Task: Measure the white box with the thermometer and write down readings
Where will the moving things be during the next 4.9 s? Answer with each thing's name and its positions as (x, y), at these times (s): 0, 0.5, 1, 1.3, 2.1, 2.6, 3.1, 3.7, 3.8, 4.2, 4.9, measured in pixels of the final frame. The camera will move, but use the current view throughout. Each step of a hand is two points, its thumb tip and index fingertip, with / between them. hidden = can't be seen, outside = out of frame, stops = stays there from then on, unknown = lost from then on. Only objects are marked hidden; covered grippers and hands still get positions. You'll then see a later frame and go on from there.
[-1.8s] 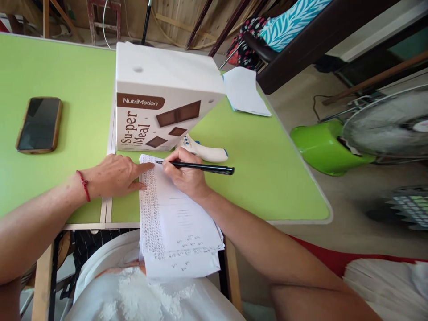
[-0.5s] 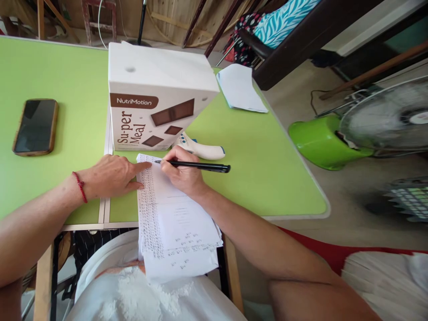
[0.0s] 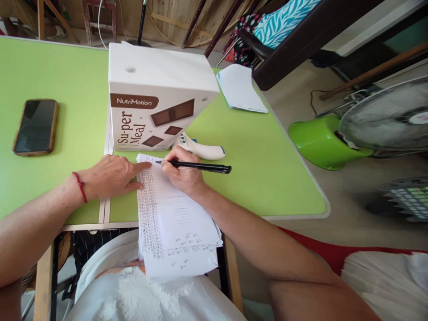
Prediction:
white NutriMotion Super Meal box: (157, 103) (157, 103) (157, 103) (157, 103) (157, 103) (157, 103) (162, 115) (168, 130) stops
white and blue infrared thermometer: (200, 149) (200, 149) (200, 149) (200, 149) (200, 149) (194, 149) (238, 124) (199, 219) (192, 211) (182, 206) (180, 205)
black pen: (195, 166) (196, 164) (198, 164) (197, 164) (179, 184) stops
left hand: (138, 183)/(145, 166) (139, 183)/(145, 166) (138, 183)/(145, 165) (139, 183)/(145, 165) (139, 176)/(139, 171) (137, 140)/(110, 95) unknown
right hand: (164, 162)/(169, 168) (166, 161)/(170, 166) (167, 162)/(171, 166) (166, 161)/(171, 166) (202, 179)/(194, 181) (201, 157)/(196, 136) (216, 148)/(228, 131) (174, 228)/(168, 222) (171, 221)/(165, 218) (161, 215)/(158, 206) (160, 215)/(157, 214)

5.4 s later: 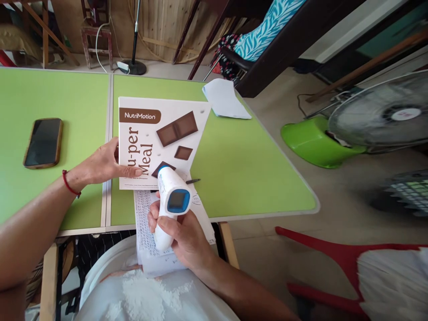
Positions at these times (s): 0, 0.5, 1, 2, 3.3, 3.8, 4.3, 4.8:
white NutriMotion Super Meal box: (160, 143) (137, 108) (139, 112) (145, 114) stops
white and blue infrared thermometer: (171, 203) (194, 150) (184, 152) stops
black pen: (191, 182) (191, 182) (191, 182) (213, 161) (183, 170) (184, 170) (186, 169) (188, 169)
left hand: (146, 177)/(142, 155) (131, 149)/(117, 121) (125, 147)/(110, 121) (141, 195)/(144, 172) stops
right hand: (157, 218)/(157, 216) (187, 162)/(194, 144) (180, 160)/(185, 150) (174, 161)/(176, 159) (156, 168)/(161, 172) (157, 168)/(162, 171) stops

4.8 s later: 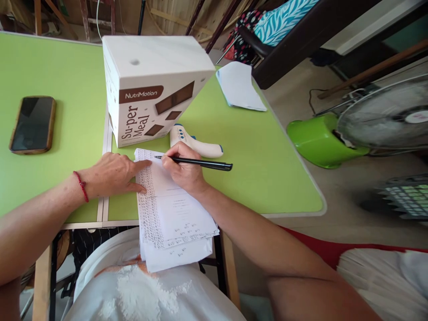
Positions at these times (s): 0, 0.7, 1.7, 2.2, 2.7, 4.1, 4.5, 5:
white NutriMotion Super Meal box: (153, 91) (153, 91) (153, 91) (153, 91) (153, 91) (167, 124) stops
white and blue infrared thermometer: (195, 145) (195, 145) (195, 145) (195, 145) (192, 144) (181, 198) stops
black pen: (195, 162) (195, 162) (169, 183) (174, 181) (204, 179) stops
left hand: (143, 189)/(146, 163) (143, 189)/(146, 163) (140, 186)/(143, 163) (149, 171)/(140, 162) (138, 139)/(115, 93) (144, 165)/(142, 143) stops
right hand: (163, 157)/(167, 162) (165, 156)/(168, 161) (185, 161)/(173, 163) (196, 178)/(187, 178) (201, 149)/(192, 135) (160, 207)/(159, 207) (159, 205)/(157, 209) (161, 205)/(156, 208)

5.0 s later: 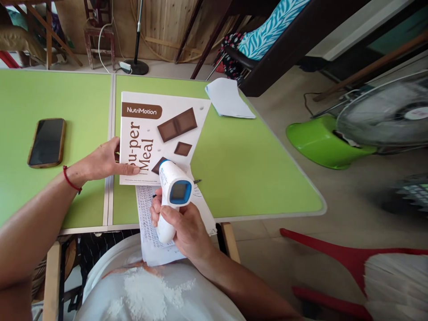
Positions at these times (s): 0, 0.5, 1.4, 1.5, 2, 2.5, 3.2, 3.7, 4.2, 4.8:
white NutriMotion Super Meal box: (161, 137) (161, 138) (135, 105) (138, 109) (143, 114) stops
white and blue infrared thermometer: (173, 197) (171, 198) (190, 148) (182, 150) (180, 150) (184, 152) stops
black pen: (196, 182) (196, 182) (196, 182) (196, 182) (196, 182) (173, 189) (185, 157) (178, 166) stops
left hand: (142, 173)/(140, 153) (142, 175)/(139, 153) (130, 144)/(117, 114) (130, 146)/(117, 115) (132, 148)/(121, 122) (135, 186)/(132, 177) (142, 189)/(145, 170) (142, 189)/(144, 172) stops
right hand: (160, 207)/(156, 211) (157, 208)/(156, 211) (185, 161)/(186, 140) (181, 160)/(182, 142) (180, 159)/(178, 146) (192, 183)/(189, 186) (163, 162)/(163, 161) (158, 165)/(161, 170) stops

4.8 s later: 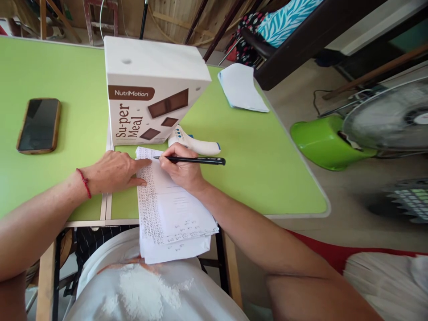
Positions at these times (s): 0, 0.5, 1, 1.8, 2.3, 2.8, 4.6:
white NutriMotion Super Meal box: (152, 93) (152, 93) (152, 93) (152, 93) (152, 93) (152, 93) (137, 74)
white and blue infrared thermometer: (193, 144) (193, 144) (193, 144) (193, 144) (193, 144) (193, 144) (271, 105)
black pen: (190, 160) (190, 159) (191, 160) (192, 160) (193, 159) (208, 165) (183, 184)
left hand: (142, 181)/(144, 165) (141, 181)/(144, 164) (141, 181)/(143, 164) (141, 181)/(143, 164) (141, 181)/(144, 164) (141, 181)/(144, 163) (135, 128)/(122, 95)
right hand: (161, 158)/(165, 161) (161, 158)/(166, 161) (162, 158)/(166, 162) (164, 158)/(167, 161) (164, 158)/(168, 161) (181, 150)/(179, 150) (227, 139)/(243, 118)

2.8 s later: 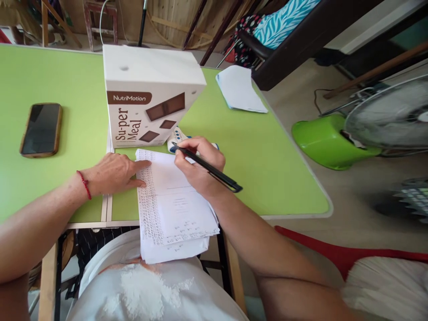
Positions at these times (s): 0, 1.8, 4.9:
white NutriMotion Super Meal box: (149, 97) (136, 79) hidden
white and blue infrared thermometer: (181, 137) (269, 107) (189, 141)
black pen: (207, 167) (183, 185) (183, 185)
left hand: (142, 182)/(145, 165) (135, 131)/(122, 99) unknown
right hand: (181, 152)/(178, 152) (225, 141)/(240, 120) (185, 152)/(188, 138)

